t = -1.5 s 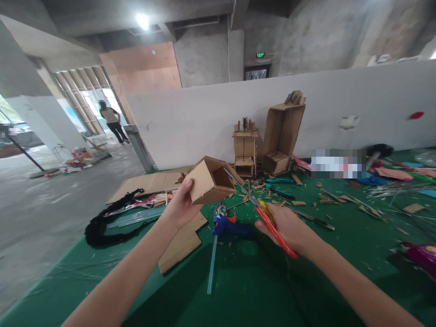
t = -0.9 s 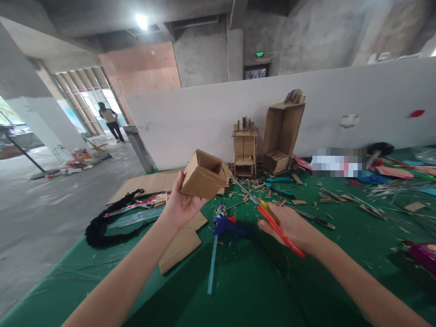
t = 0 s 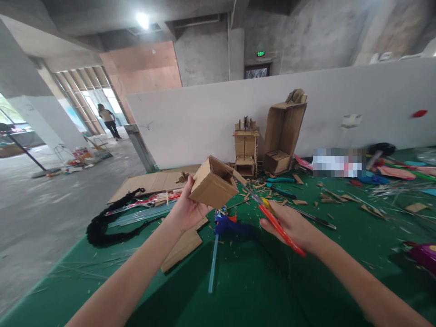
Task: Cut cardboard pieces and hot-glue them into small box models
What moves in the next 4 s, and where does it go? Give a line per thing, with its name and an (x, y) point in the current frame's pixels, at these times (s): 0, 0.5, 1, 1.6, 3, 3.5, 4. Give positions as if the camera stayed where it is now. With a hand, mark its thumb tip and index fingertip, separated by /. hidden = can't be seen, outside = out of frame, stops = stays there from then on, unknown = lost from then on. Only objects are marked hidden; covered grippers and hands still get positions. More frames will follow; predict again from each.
small open cardboard box: (213, 183) (214, 187) (215, 189) (216, 190) (223, 198) (224, 200) (224, 202)
left hand: (192, 175)/(211, 176) (198, 181)/(214, 178) (201, 183)/(219, 182) (200, 182)/(221, 184) (205, 187)/(227, 189) (207, 189)/(226, 194) (207, 190)/(225, 194)
right hand: (259, 220)/(268, 220) (260, 217)/(273, 218) (264, 218)/(274, 220) (262, 215)/(279, 220) (261, 217)/(275, 222) (260, 219)/(272, 222) (260, 216)/(275, 224)

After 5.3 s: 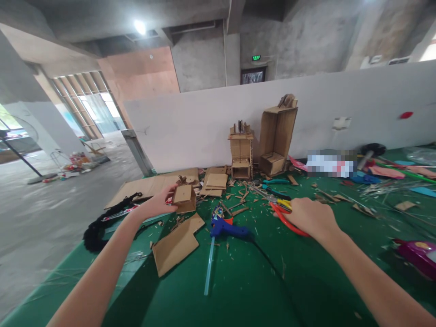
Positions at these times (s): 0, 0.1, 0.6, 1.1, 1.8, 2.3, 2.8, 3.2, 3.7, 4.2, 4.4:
red and yellow scissors: (285, 212) (285, 210) (309, 200) stops
blue hot glue gun: (223, 228) (223, 228) (223, 228) (242, 222) (294, 182) (279, 190) (270, 195) (267, 198) (274, 197) (287, 183) (292, 181)
stack of small cardboard squares: (217, 181) (217, 181) (217, 181) (222, 178) (241, 222) (238, 217) (233, 231) (239, 222) (256, 214) (269, 187) (270, 193)
long cardboard panel: (211, 188) (211, 188) (211, 188) (211, 188) (211, 188) (211, 188) (211, 188) (211, 188) (219, 176) (212, 159) (209, 151)
left hand: (180, 207)/(183, 185) (179, 206)/(180, 183) (216, 179)/(216, 166) (227, 186)/(216, 173) (236, 246)/(241, 200) (239, 237)/(234, 198) (235, 238)/(224, 217) (240, 226)/(229, 206) (223, 187)/(218, 181) unknown
right hand: (279, 208)/(292, 215) (281, 208)/(293, 212) (293, 193)/(291, 183) (262, 229)/(245, 215) (282, 190)/(284, 188) (269, 199)/(271, 201) (264, 203)/(264, 198) (259, 206)/(256, 203) (267, 206)/(267, 197) (281, 192)/(286, 182) (286, 190)/(292, 180)

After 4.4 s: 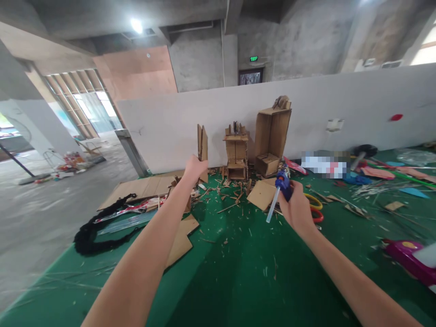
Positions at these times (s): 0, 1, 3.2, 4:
blue hot glue gun: (283, 183) (250, 203) (274, 201) (263, 202)
long cardboard panel: (202, 153) (226, 215) (226, 212) (197, 191)
long cardboard panel: (205, 154) (231, 211) (247, 197) (244, 210)
left hand: (207, 163)/(203, 161) (240, 217)/(233, 206) (231, 201)/(218, 186) (193, 174)/(203, 179)
right hand: (278, 191)/(285, 181) (241, 212)/(245, 201) (247, 208)/(256, 202) (246, 208)/(256, 204)

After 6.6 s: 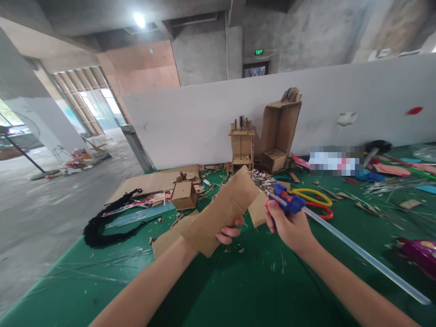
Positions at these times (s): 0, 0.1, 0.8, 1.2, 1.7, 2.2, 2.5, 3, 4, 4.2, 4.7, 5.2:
blue hot glue gun: (283, 198) (283, 197) (281, 198) (272, 203) (264, 209) (253, 221) (265, 208) (276, 198) (282, 196) (281, 197) (260, 215) (257, 218)
long cardboard panel: (221, 212) (221, 211) (222, 213) (218, 216) (215, 220) (209, 226) (215, 219) (221, 214) (222, 214) (222, 214) (212, 225) (212, 226)
right hand: (267, 200)/(266, 210) (266, 200)/(266, 210) (262, 202)/(267, 215) (255, 207)/(265, 222) (249, 219)/(257, 228) (241, 235)/(239, 229) (251, 214)/(251, 217) (260, 200)/(263, 213) (265, 198)/(262, 202) (264, 199)/(265, 208) (247, 220)/(252, 228) (245, 229)/(243, 226)

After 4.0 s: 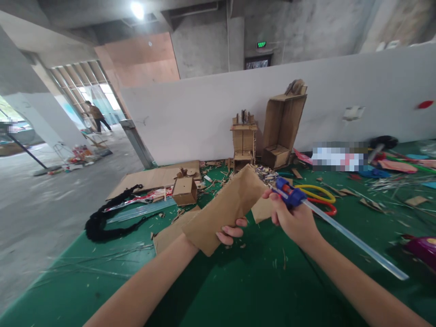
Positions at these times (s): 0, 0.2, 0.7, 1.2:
blue hot glue gun: (286, 192) (286, 193) (263, 211) (260, 214)
long cardboard panel: (224, 210) (223, 210) (214, 220) (213, 222)
left hand: (234, 197)/(241, 213) (234, 196)/(241, 214) (233, 203)/(238, 215) (232, 206)/(239, 216)
right hand: (269, 194)/(265, 198) (268, 194)/(268, 204) (249, 217)/(255, 224) (247, 225)/(245, 222)

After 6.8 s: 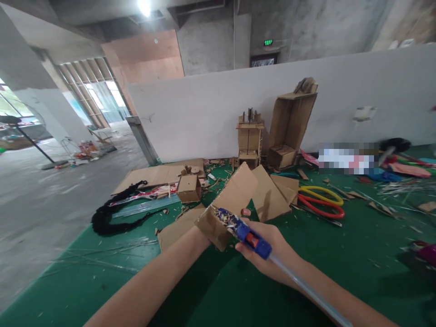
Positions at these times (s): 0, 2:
blue hot glue gun: (249, 237) (242, 251)
right hand: (238, 242)/(241, 242) (228, 259)/(241, 259)

